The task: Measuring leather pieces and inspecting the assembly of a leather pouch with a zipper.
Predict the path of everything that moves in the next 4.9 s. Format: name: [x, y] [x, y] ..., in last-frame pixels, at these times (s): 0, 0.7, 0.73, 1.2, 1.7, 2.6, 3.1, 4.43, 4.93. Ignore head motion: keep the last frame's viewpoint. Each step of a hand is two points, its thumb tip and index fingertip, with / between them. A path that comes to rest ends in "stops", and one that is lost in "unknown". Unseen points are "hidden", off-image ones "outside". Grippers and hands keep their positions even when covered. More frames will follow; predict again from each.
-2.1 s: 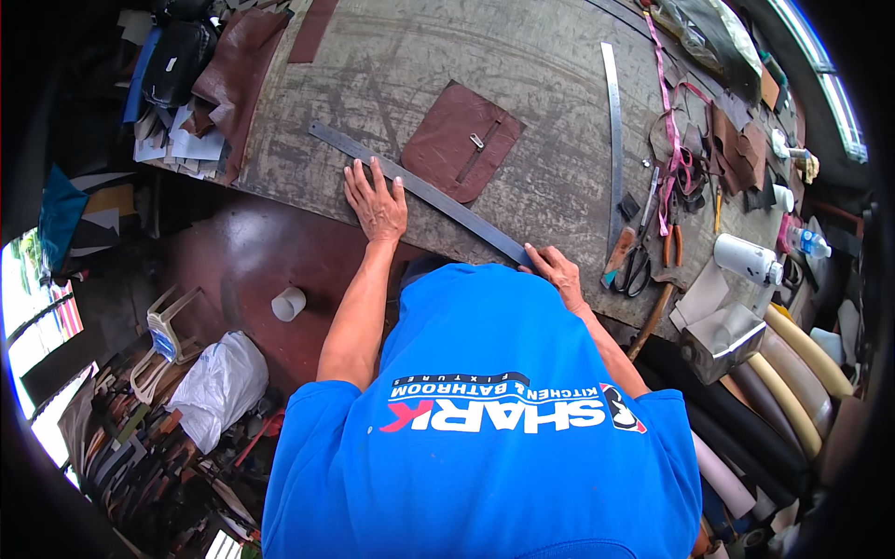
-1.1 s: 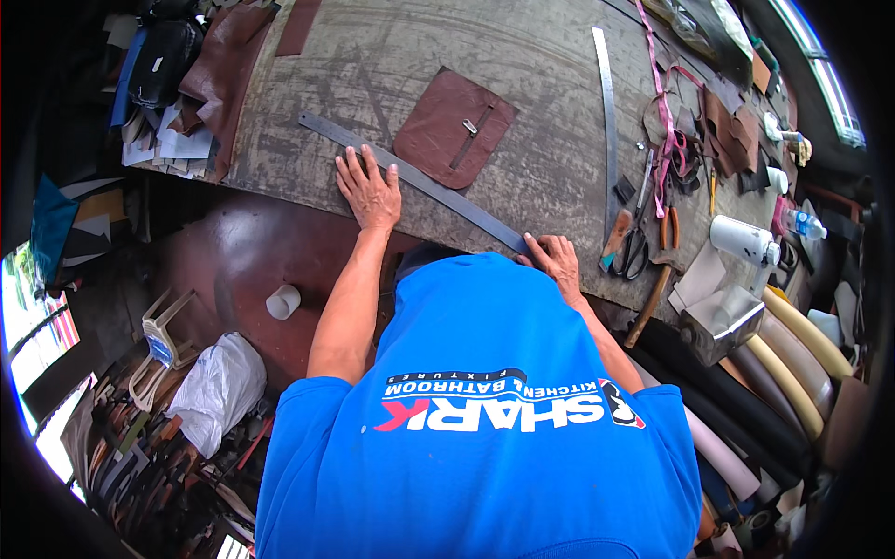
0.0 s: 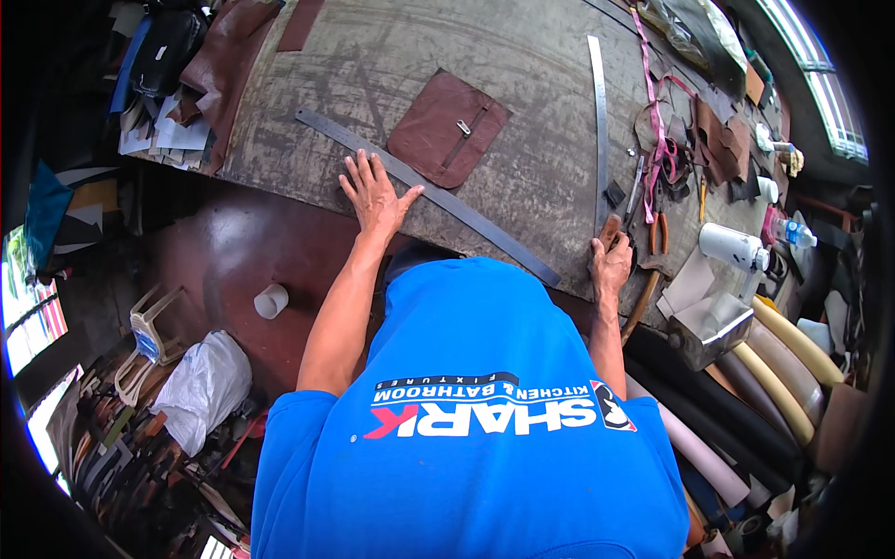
long steel ruler: [434, 193] [427, 185] [429, 185] [414, 178] [420, 181] [431, 185] [394, 175] [557, 155] [555, 159]
wooden-handled leather knife with teal end: [610, 233] [566, 191] [546, 181] [401, 148] [397, 151] [483, 217] [469, 226] [591, 229] [591, 237]
dark brown leather offcuts: hidden [346, 199] [346, 199] [346, 199] [346, 199] hidden hidden [388, 206] [384, 221]
left hand: [424, 192]/[368, 152] [439, 197]/[381, 159] [439, 197]/[382, 160] [450, 200]/[389, 161] unknown
right hand: [599, 240]/[620, 232] [561, 175]/[559, 176] [542, 167]/[540, 168] [402, 149]/[398, 140] [401, 154]/[398, 146] [482, 215]/[475, 204] [476, 221]/[487, 219] [591, 234]/[604, 224] [658, 162]/[663, 166]

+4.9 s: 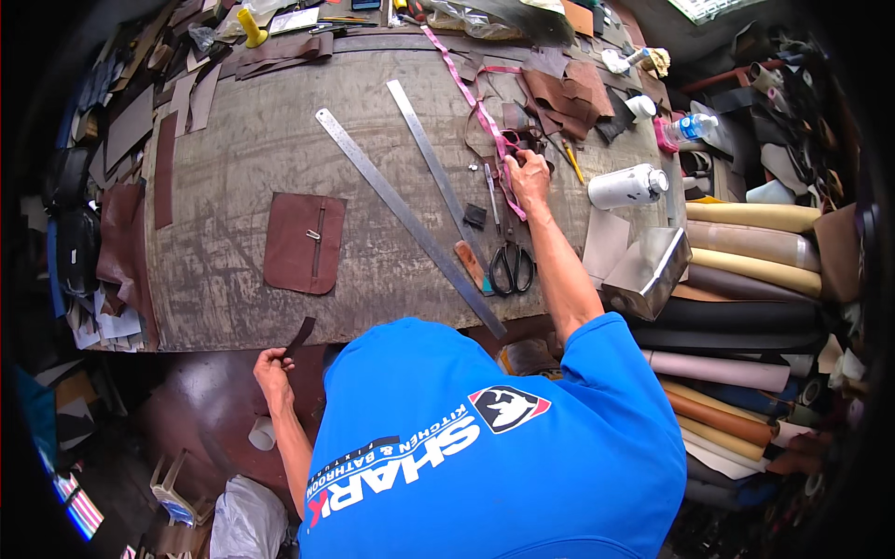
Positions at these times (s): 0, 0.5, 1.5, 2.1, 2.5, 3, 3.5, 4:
dark brown leather offcuts: [298, 338] [370, 320] [406, 262] [419, 275] [408, 284] [405, 286] [433, 248] [408, 267]
left hand: [279, 357]/[281, 350] [364, 313]/[366, 325] [397, 272]/[405, 272] [411, 260]/[423, 267] [404, 269]/[411, 271] [400, 270]/[405, 267] [419, 233]/[435, 240] [390, 266]/[397, 269]
right hand: [512, 156]/[520, 155] [533, 152]/[534, 155] [492, 107]/[488, 98] [421, 283]/[417, 274] [534, 186]/[535, 172] [569, 173]/[576, 170] [486, 215]/[482, 200] [539, 163]/[543, 149]

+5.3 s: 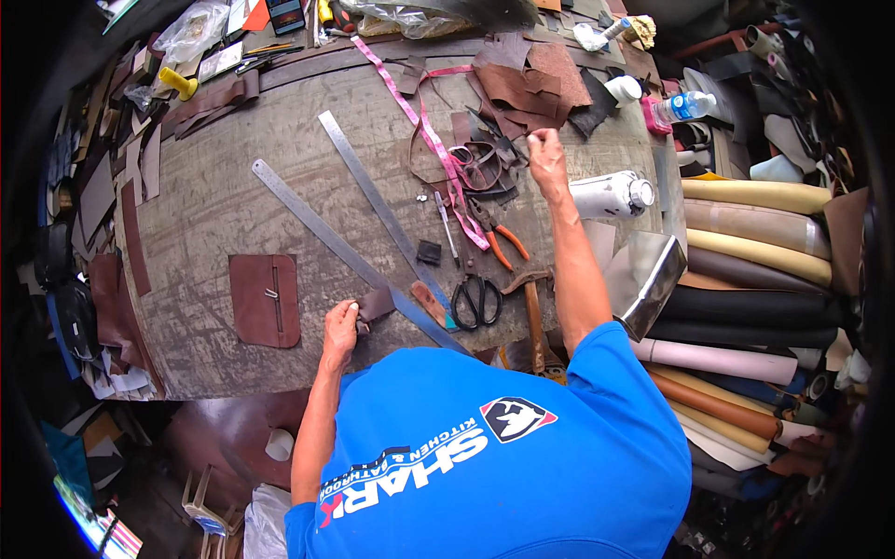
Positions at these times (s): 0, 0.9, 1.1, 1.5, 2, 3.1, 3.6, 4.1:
dark brown leather offcuts: [372, 309] [374, 308] [375, 307] [375, 308] [373, 304] [356, 351] [348, 365] [362, 359]
left hand: [358, 304]/[366, 305] [358, 303]/[366, 304] [358, 302]/[366, 301] [359, 303]/[368, 303] [358, 302]/[367, 295] [347, 342]/[358, 349] [340, 358]/[349, 364] [352, 354]/[365, 349]
right hand: [531, 135]/[536, 132] [482, 165]/[478, 157] [513, 155]/[512, 147] [508, 139]/[491, 123] [546, 156]/[546, 150] [456, 235]/[454, 228] [470, 182]/[470, 176] [418, 250]/[415, 246]

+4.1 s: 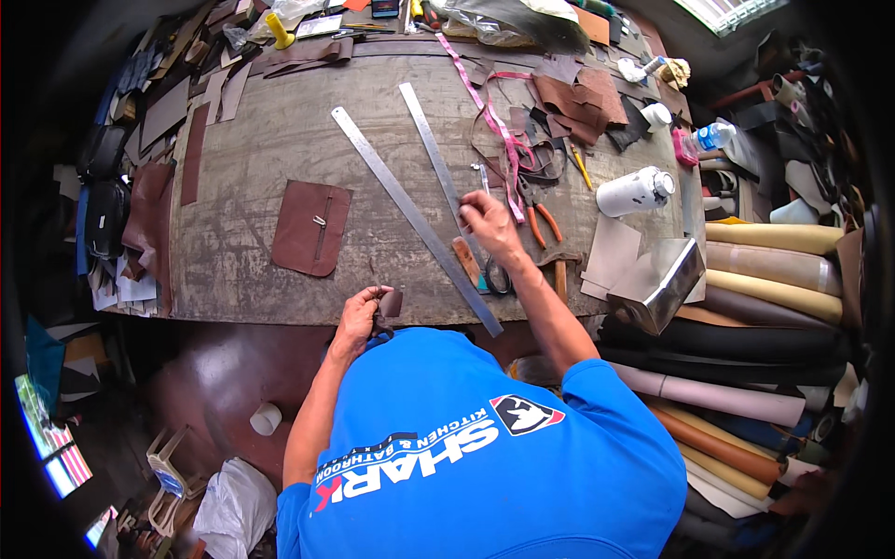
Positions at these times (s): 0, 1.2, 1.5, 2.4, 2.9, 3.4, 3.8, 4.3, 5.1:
dark brown leather offcuts: [387, 306] [238, 403] [236, 440] [239, 515] hidden hidden hidden hidden hidden
large white sack: [235, 509] [235, 509] [235, 509] [235, 509] [229, 520] [242, 502] [230, 522] [209, 538] [209, 538]
left hand: [378, 300]/[393, 296] [253, 396]/[252, 391] [240, 423]/[237, 418] [232, 514]/[232, 510] [219, 555]/[221, 553] [234, 524]/[242, 528] [237, 515]/[234, 512] [228, 507]/[223, 496] [236, 524]/[258, 521]
right hand: [464, 209]/[461, 207] [220, 411]/[220, 404] [202, 393]/[208, 389] [208, 388]/[210, 385] [183, 451]/[184, 447] [278, 480]/[281, 478] [290, 535]/[294, 530] [360, 533]/[363, 531] [354, 492]/[358, 489]

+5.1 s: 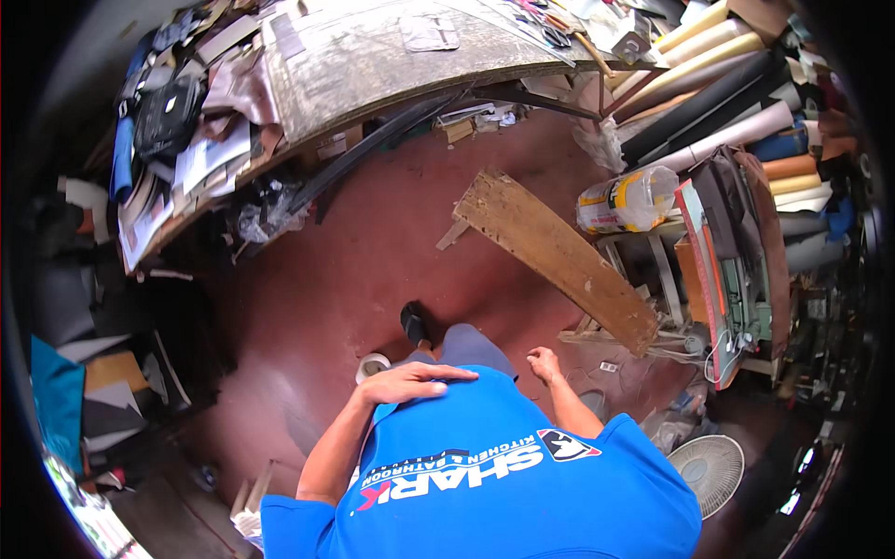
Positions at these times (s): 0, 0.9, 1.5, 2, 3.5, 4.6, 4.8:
left hand: [444, 389]/[472, 371] [403, 130]/[405, 123] [430, 69]/[431, 52] [436, 73]/[426, 50] [427, 63]/[431, 49] stops
right hand: [529, 356]/[530, 351] [509, 199]/[511, 200] [521, 227]/[522, 220] [522, 210]/[522, 207] [626, 61]/[642, 69] [631, 67]/[637, 70] [639, 46]/[634, 46]

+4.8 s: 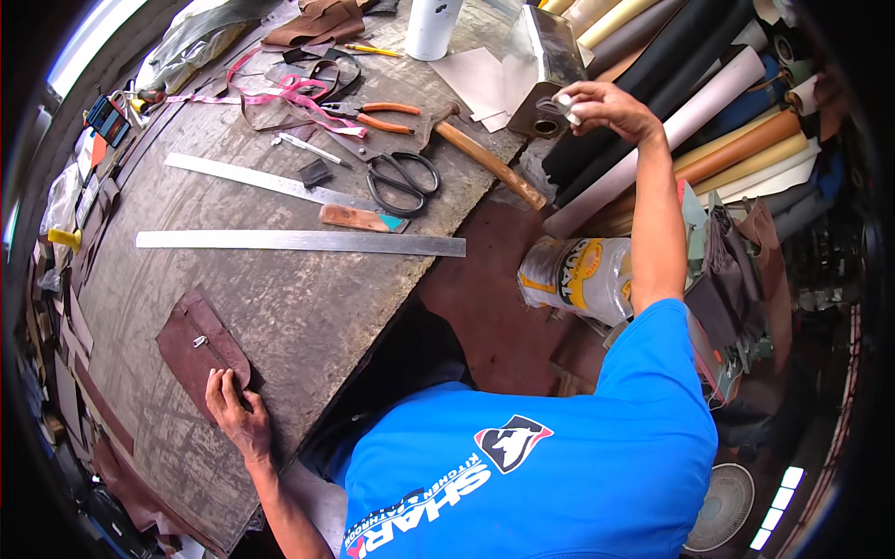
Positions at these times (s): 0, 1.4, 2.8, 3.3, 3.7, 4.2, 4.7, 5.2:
brown leather pouch panel with zipper: [203, 349] [201, 349] [194, 348] [317, 334] [342, 279] stops
rectangular metal glue can: [544, 70] [541, 68] [533, 94] stops
left hand: [243, 395]/[227, 372] [242, 392]/[224, 368] [222, 384]/[216, 364] [234, 298]/[240, 277] [301, 227]/[301, 214] stops
right hand: [576, 109]/[559, 100] [522, 86]/[596, 63] [535, 149]/[546, 141] [540, 189]/[536, 184] [434, 324]/[436, 301] [416, 323]/[412, 300] [416, 341]/[413, 319] [400, 362]/[391, 350]

